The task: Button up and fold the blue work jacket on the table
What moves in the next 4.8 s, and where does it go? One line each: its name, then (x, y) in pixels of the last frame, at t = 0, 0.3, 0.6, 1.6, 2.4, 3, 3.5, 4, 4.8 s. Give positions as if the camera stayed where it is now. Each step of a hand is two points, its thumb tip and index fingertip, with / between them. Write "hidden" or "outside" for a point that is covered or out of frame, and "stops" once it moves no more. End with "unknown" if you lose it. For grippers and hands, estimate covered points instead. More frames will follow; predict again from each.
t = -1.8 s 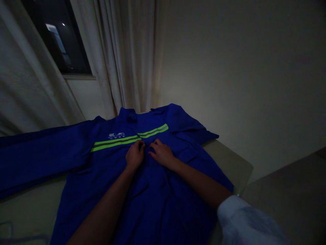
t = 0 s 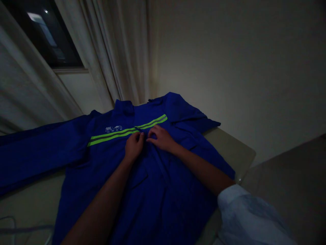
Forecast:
left hand: (143, 132)/(144, 136) (146, 134)/(145, 141) (152, 146)/(148, 153) (160, 149)/(153, 161) (169, 159)/(161, 168) (168, 161)/(162, 171) (166, 160)/(162, 168) (166, 159)/(163, 165) (159, 149)/(156, 143)
right hand: (146, 143)/(149, 139) (153, 159)/(153, 156) (154, 153)/(153, 153) (162, 180)/(161, 171) (167, 172)/(168, 174) (167, 170)/(168, 173) (167, 169)/(171, 168) (167, 169)/(172, 168) (176, 169)/(173, 168)

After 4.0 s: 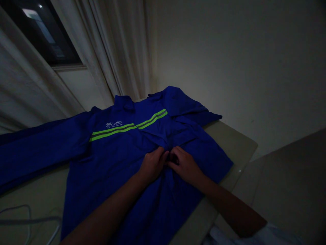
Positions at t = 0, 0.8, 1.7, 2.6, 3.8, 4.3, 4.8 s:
left hand: (166, 152)/(164, 159) (159, 142)/(156, 137) (166, 179)/(164, 175) (167, 176)/(161, 177) (169, 177)/(160, 177) (170, 176)/(163, 176) (169, 176)/(164, 173)
right hand: (167, 162)/(172, 161) (176, 162)/(173, 160) (173, 172)/(169, 168) (176, 168)/(171, 171) (175, 165)/(171, 167) stops

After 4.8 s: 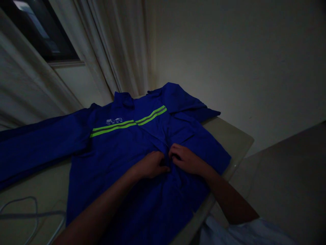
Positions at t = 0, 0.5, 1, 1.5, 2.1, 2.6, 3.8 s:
left hand: (168, 170)/(163, 167) (166, 168)/(160, 170) (162, 169)/(161, 167) (158, 165)/(161, 164) (159, 161)/(163, 160) (157, 160)/(161, 161) (161, 172)/(162, 165)
right hand: (174, 158)/(170, 160) (174, 158)/(169, 159) (172, 160)/(168, 159) (169, 163)/(167, 161) (170, 160)/(168, 159) stops

